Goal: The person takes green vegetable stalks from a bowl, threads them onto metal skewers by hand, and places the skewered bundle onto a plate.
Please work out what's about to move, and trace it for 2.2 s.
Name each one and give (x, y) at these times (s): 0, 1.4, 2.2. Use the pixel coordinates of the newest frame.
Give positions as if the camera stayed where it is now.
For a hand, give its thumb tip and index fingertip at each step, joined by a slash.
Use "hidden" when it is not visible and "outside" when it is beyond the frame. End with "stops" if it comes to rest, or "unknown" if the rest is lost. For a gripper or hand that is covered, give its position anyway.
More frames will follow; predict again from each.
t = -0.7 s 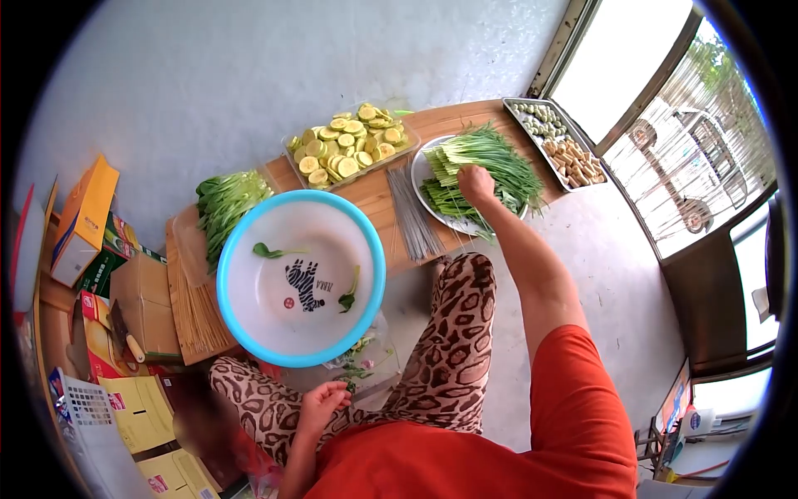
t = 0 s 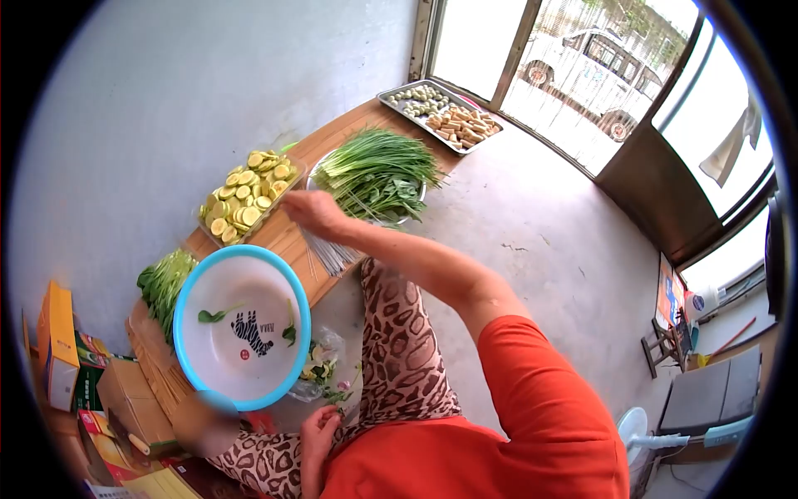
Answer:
thin metal skewer: (303, 225) (255, 249) (258, 246)
green stalk with a broad leaf: (214, 316) (210, 314) (280, 313)
left hand: (336, 416)/(336, 407) (234, 319)/(227, 305) (288, 325)/(283, 325)
right hand: (286, 208)/(286, 205) (252, 243)/(251, 246) (252, 240)/(253, 245)

